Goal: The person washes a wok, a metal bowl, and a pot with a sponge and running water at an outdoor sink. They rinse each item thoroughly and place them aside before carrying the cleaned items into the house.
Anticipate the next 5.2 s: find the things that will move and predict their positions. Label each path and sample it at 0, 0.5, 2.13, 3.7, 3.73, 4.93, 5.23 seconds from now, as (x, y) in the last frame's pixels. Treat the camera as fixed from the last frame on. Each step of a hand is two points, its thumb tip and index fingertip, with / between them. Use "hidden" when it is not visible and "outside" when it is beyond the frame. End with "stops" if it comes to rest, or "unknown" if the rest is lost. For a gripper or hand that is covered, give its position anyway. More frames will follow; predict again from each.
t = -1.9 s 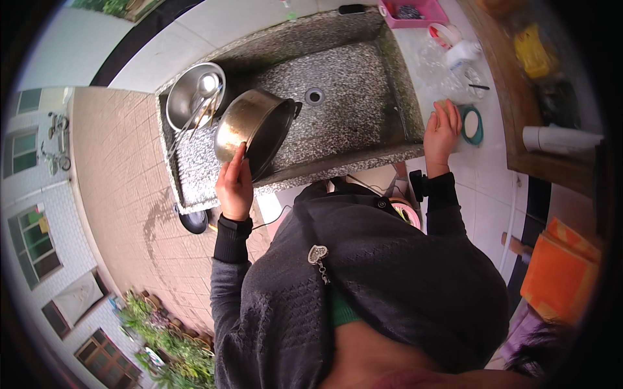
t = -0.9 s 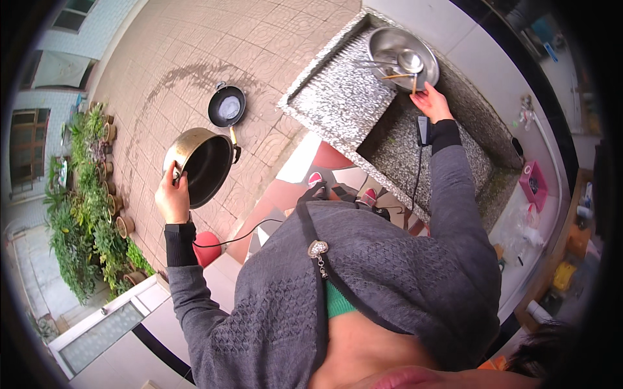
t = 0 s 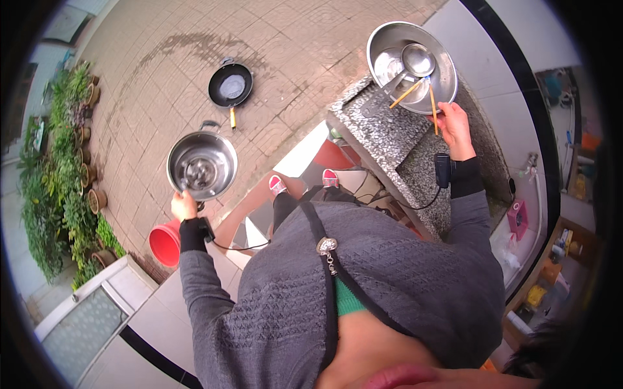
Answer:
steel pot with black handles: (202, 166) (181, 142) (171, 126) hidden hidden hidden hidden
steel mixing bowl: (412, 67) (193, 122) (152, 138) (104, 103) (101, 102) (76, 52) (74, 47)
black wok with wooden handle: (231, 85) (231, 85) (234, 87) (243, 74) (243, 72) (152, 3) (137, 0)
steel ladle: (407, 72) (198, 128) (156, 142) (107, 105) (105, 104) (79, 53) (77, 48)
pair of wooden chopsticks: (420, 99) (199, 140) (165, 156) (113, 102) (110, 101) (82, 47) (80, 43)
left hand: (184, 191)/(183, 193) (186, 158)/(188, 159) (146, 154)/(146, 154) (106, 126)/(107, 124) (103, 125)/(104, 123) (76, 64)/(77, 64) (76, 57)/(76, 57)
right hand: (440, 102)/(437, 102) (242, 119)/(244, 118) (235, 123)/(247, 124) (254, 93)/(261, 89) (251, 89)/(260, 85) (151, 1)/outside outside

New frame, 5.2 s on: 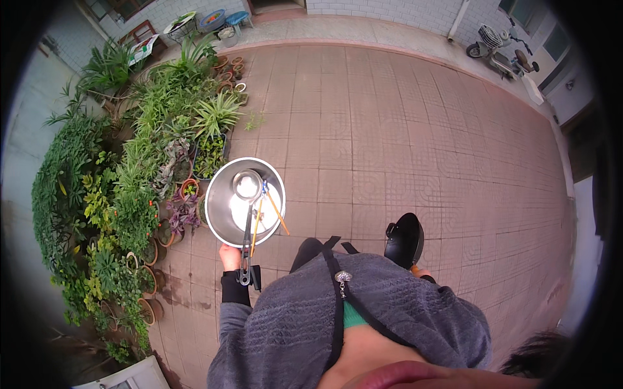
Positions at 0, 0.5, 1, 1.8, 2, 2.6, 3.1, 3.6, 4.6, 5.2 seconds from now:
steel mixing bowl: (245, 201) (249, 85) (246, 34) (240, 9) (240, 4) outside outside outside outside outside
black wok with wooden handle: (404, 241) (384, 123) (349, 55) (306, 5) outside outside outside outside outside outside
steel ladle: (249, 207) (250, 88) (248, 35) (242, 9) (241, 4) outside outside outside outside outside
pair of wooden chopsticks: (267, 215) (265, 93) (259, 37) (250, 9) (249, 3) outside outside outside outside outside
left hand: (235, 238)/(237, 234) (237, 106)/(239, 105) (241, 44)/(243, 45) (240, 12)/(241, 13) (241, 6)/(241, 6) outside outside outside outside outside
right hand: (414, 277)/(416, 275) (394, 141)/(397, 143) (366, 63)/(369, 65) (321, 3)/(323, 3) outside outside outside outside outside outside

